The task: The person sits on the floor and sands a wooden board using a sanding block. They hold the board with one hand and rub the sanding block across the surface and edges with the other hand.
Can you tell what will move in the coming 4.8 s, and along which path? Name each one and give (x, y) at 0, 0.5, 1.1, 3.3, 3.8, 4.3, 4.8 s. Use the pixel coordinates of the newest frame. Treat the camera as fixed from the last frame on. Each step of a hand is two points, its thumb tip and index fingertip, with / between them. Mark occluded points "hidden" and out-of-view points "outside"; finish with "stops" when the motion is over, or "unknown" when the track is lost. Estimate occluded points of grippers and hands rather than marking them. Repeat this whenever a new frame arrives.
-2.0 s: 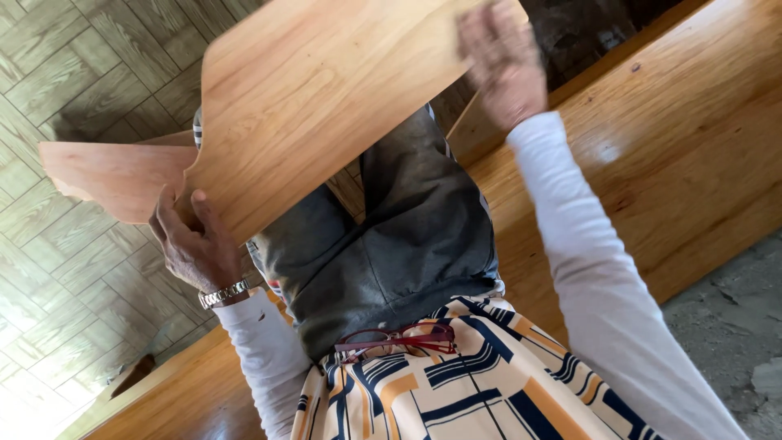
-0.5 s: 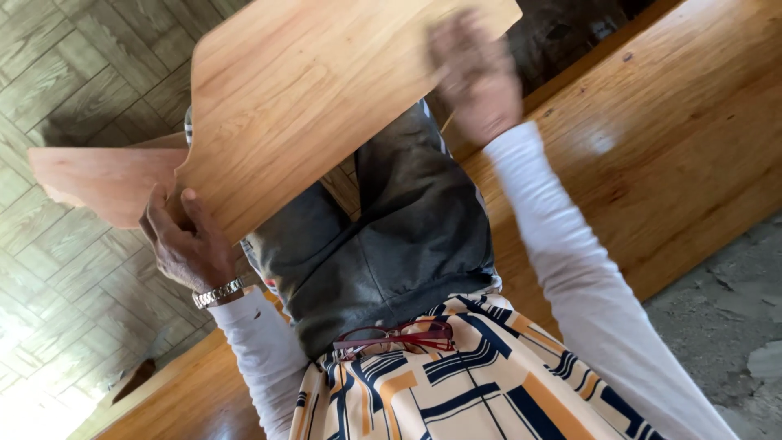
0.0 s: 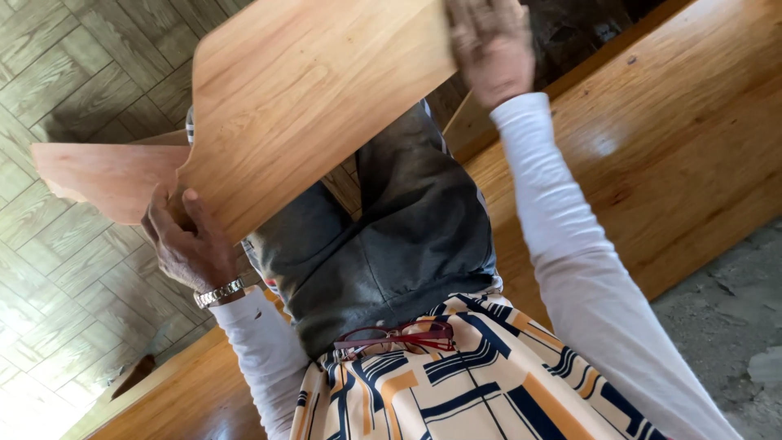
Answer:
reddish-brown sandpaper piece: (474, 24) (480, 23) (460, 49) (228, 147) (421, 17) (245, 123) (403, 23)
left hand: (188, 192)/(161, 186) (188, 193)/(162, 186) (189, 191)/(162, 184) (148, 209)/(139, 190) (178, 193)/(162, 185) (177, 197)/(161, 189) (179, 191)/(166, 184)
right hand: (464, 31)/(460, 0) (453, 39)/(452, 1) (440, 73)/(449, 25) (225, 182)/(202, 157) (391, 17)/outside (252, 145)/(216, 128) (385, 41)/(366, 2)

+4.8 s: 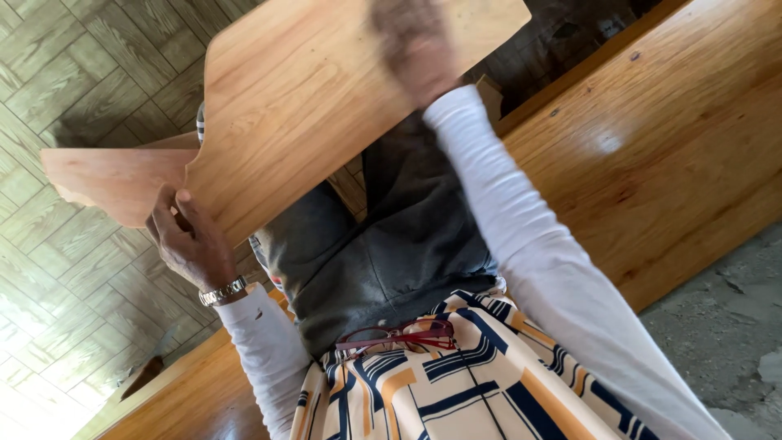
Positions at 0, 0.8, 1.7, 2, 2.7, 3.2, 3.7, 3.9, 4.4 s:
shaped light wooden board: (337, 103) (333, 101) (332, 100) (329, 94) (289, 80) (283, 62) (293, 76) (297, 77) (299, 80)
reddish-brown sandpaper piece: (401, 22) (285, 59) (476, 22) (375, 98) (323, 19) outside outside outside outside
left hand: (181, 194)/(169, 186) (162, 207)/(171, 185) (265, 63)/(217, 29) (265, 1)/(239, 31) outside outside (284, 81)/(212, 64) (288, 90)/(223, 76) (295, 96)/(228, 84)
right hand: (383, 41)/(364, 2) (285, 87)/(249, 62) (452, 41)/outside (365, 138)/(352, 104) (338, 78)/(310, 33) (494, 33)/outside (414, 24)/outside (398, 22)/outside (393, 11)/outside

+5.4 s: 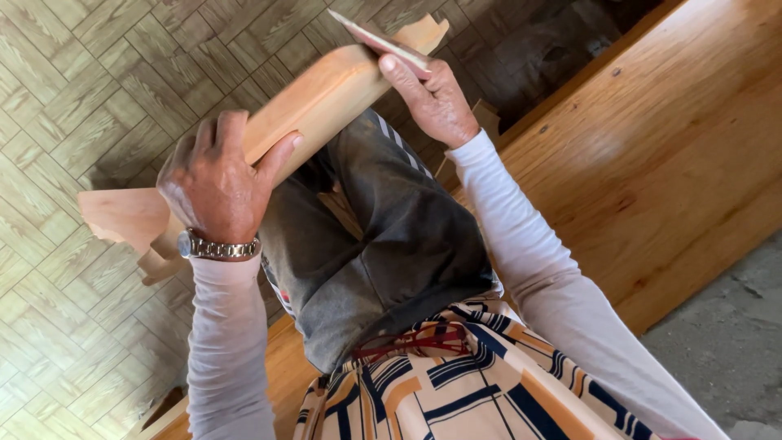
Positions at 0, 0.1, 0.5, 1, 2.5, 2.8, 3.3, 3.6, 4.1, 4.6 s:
shaped light wooden board: (299, 122) (297, 120) (299, 121) (284, 131) (280, 135) (282, 135) (273, 136) (277, 127) stops
reddish-brown sandpaper piece: (379, 42) (372, 38) (368, 32) (391, 27) (321, 51) (295, 69) (296, 70) (341, 41) (354, 46) (333, 40)
left hand: (295, 132)/(241, 127) (295, 132)/(240, 128) (298, 130)/(243, 125) (278, 144)/(229, 130) (271, 150)/(223, 138) (271, 149)/(223, 136) (266, 144)/(217, 133) (261, 146)/(209, 133) stops
right hand: (379, 60)/(356, 29) (374, 56)/(356, 24) (368, 51)/(350, 21) (382, 48)/(382, 56) (342, 95)/(326, 46) (326, 108)/(304, 65) (323, 106)/(303, 62) (338, 77)/(324, 31) (358, 75)/(347, 33) (345, 78)/(329, 36)

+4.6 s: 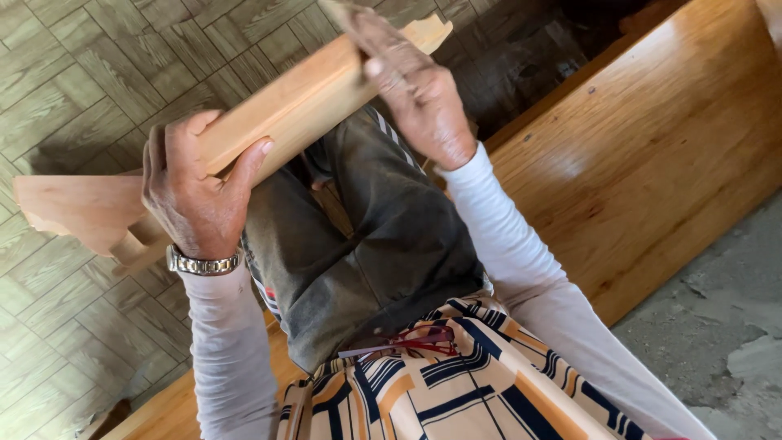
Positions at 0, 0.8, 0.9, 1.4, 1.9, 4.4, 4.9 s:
shaped light wooden board: (287, 115) (284, 117) (283, 117) (287, 119) (288, 117) (275, 127) (268, 122)
reddish-brown sandpaper piece: (357, 32) (347, 31) (348, 40) (316, 44) (335, 51) (308, 48) (200, 166)
left hand: (265, 137)/(214, 119) (261, 132)/(209, 116) (261, 134)/(209, 117) (265, 133)/(214, 116) (264, 134)/(211, 116) (246, 172)/(177, 176) (223, 232)/(203, 149)
right hand: (367, 71)/(352, 28) (358, 76)/(347, 27) (356, 70)/(342, 27) (335, 81)/(314, 32) (347, 91)/(337, 42) (311, 89)/(291, 41) (245, 176)/(172, 171)

